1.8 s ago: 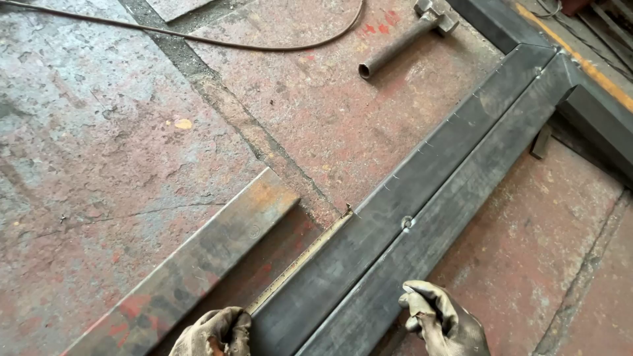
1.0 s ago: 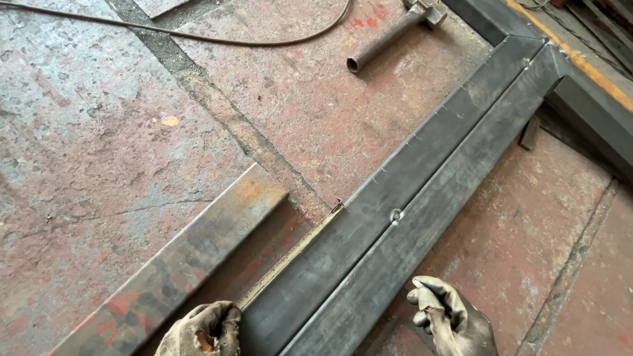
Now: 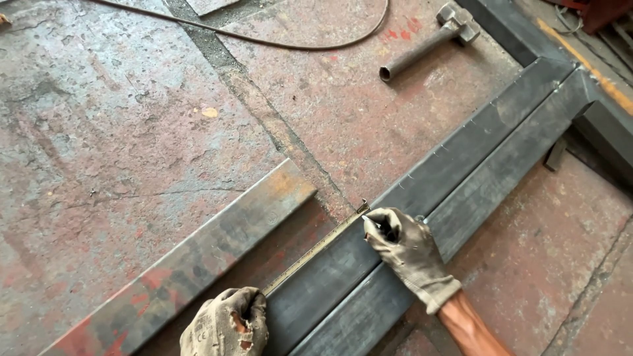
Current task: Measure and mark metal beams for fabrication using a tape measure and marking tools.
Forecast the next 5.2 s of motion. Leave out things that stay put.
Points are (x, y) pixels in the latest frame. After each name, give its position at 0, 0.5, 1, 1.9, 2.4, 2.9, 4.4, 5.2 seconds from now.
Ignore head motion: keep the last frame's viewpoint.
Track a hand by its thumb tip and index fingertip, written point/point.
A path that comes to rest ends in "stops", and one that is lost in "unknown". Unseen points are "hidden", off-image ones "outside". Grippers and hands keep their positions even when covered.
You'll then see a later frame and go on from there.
tape measure with yellow blade: (312, 253) (313, 254) (314, 255) (314, 256) (317, 257) (267, 296) stops
small white marking chalk: (367, 220) (368, 225) (358, 241) (333, 250) (380, 259) (401, 340) (379, 330) (319, 258)
left hand: (260, 299)/(259, 291) (261, 301)/(259, 291) (261, 301)/(262, 290) (264, 300)/(261, 292) (264, 301)/(263, 294) (206, 343)/(202, 333) (198, 353)/(197, 338) (202, 353)/(203, 341)
right hand: (374, 228)/(369, 219) (376, 221)/(374, 220) (367, 252)/(359, 235) (339, 263)/(337, 244) (386, 275)/(384, 257) (402, 335)/(407, 330) (388, 343)/(390, 326) (320, 270)/(324, 254)

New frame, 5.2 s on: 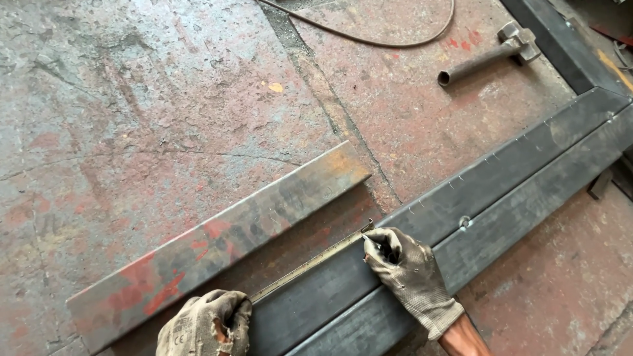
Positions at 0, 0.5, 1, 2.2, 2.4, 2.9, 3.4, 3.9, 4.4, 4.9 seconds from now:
tape measure with yellow blade: (307, 267) (308, 267) (309, 268) (307, 269) (307, 269) (304, 268) (252, 309) (249, 307) (250, 306) (254, 304)
small white marking chalk: (366, 237) (387, 253) (346, 255) (325, 265) (343, 291) (372, 333) outside (441, 339) (382, 316) (370, 298)
left hand: (247, 309)/(246, 299) (249, 306)/(248, 296) (248, 307)/(246, 297) (247, 306)/(245, 299) (246, 307)/(244, 301) (235, 306)/(233, 300) outside/(176, 350) outside/(173, 346) outside/(179, 344) (178, 354)/(181, 339)
right hand: (366, 248)/(371, 234) (391, 268)/(393, 250) (349, 268)/(352, 253) (327, 277)/(332, 259) (332, 273)/(333, 261) (381, 344)/(382, 327) outside (455, 350)/(452, 334) (406, 331)/(395, 307) (379, 317)/(376, 296)

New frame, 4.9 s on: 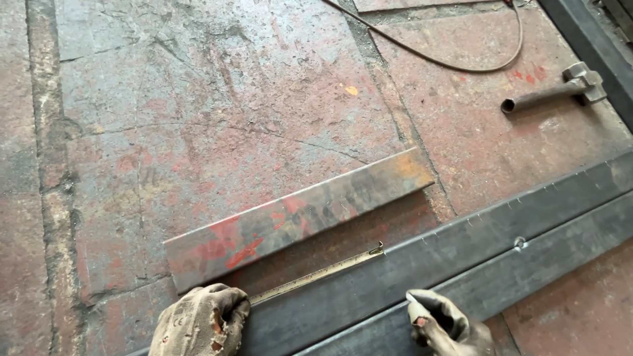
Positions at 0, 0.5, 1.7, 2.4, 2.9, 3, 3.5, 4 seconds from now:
small white marking chalk: (410, 298) (372, 259) (415, 308) (474, 326) (471, 349) (470, 355) (332, 274) (335, 277)
right hand: (419, 316)/(415, 297) (372, 273)/(378, 255) (427, 320)/(429, 300) (484, 344)/(479, 319) unknown

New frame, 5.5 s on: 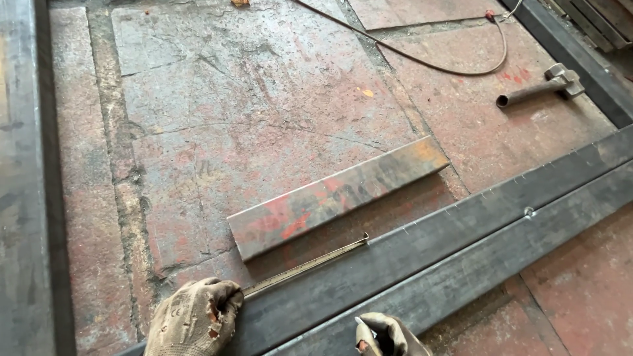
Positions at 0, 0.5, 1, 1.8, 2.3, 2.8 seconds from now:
small white marking chalk: (359, 320) (366, 317) (365, 269) (363, 249) (361, 249) (370, 273)
right hand: (365, 337)/(368, 320) (368, 326)/(374, 316) (367, 280)/(372, 266) (361, 256)/(367, 250) (361, 256)/(365, 250) (370, 282)/(373, 274)

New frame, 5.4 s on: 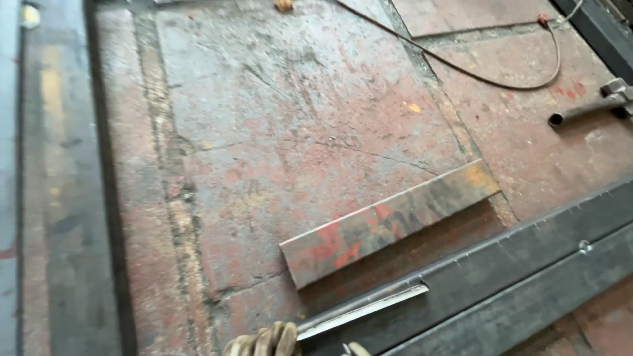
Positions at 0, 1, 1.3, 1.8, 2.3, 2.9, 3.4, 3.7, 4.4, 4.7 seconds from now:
tape measure with yellow blade: (356, 311) (299, 302) (331, 286) (335, 285) (337, 284) (338, 284) (337, 285) (337, 286) (340, 284) (341, 282)
small white marking chalk: hidden (404, 278) (408, 302) (404, 306) (404, 307) (415, 302) (397, 273) (393, 275) (438, 262) (401, 284)
left hand: (289, 336)/(288, 324) (239, 326)/(237, 321) (272, 304)/(269, 296) (276, 310)/(281, 298) (275, 310)/(282, 298) (274, 309)/(284, 296) (281, 303)/(284, 296) (277, 307)/(283, 298) (284, 302)/(285, 294) (284, 302)/(285, 295)

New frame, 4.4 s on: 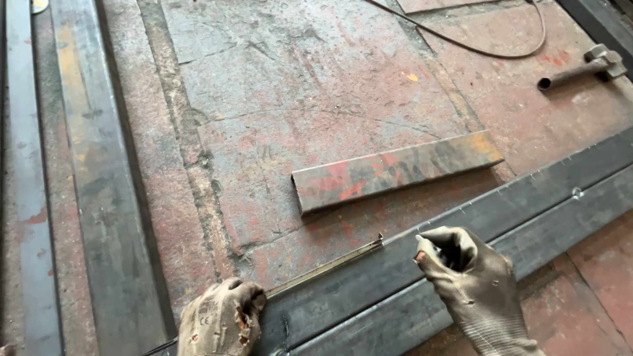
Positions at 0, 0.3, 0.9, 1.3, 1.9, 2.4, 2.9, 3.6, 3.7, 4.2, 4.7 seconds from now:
tape measure with yellow blade: (319, 271) (320, 269) (318, 273) (318, 273) (318, 272) (247, 302) (255, 301) stops
small white marking chalk: (419, 238) (384, 264) (336, 272) (334, 272) (387, 256) (369, 270) (373, 270) (378, 270) (380, 271) (384, 270) (374, 274)
left hand: (260, 300)/(261, 291) (260, 300)/(261, 292) (254, 305)/(260, 293) (256, 304)/(260, 293) (254, 305)/(259, 293) (162, 346)/(177, 322) (179, 346)/(187, 328) (182, 345)/(188, 328) stops
right hand: (415, 242)/(421, 243) (385, 274)/(388, 263) (337, 279)/(344, 267) (341, 287)/(347, 270) (389, 270)/(393, 258) (377, 280)/(375, 270) (378, 280)/(376, 270) (383, 282)/(381, 273) (384, 282)/(382, 273) (387, 278)/(386, 274) (381, 286)/(377, 273)

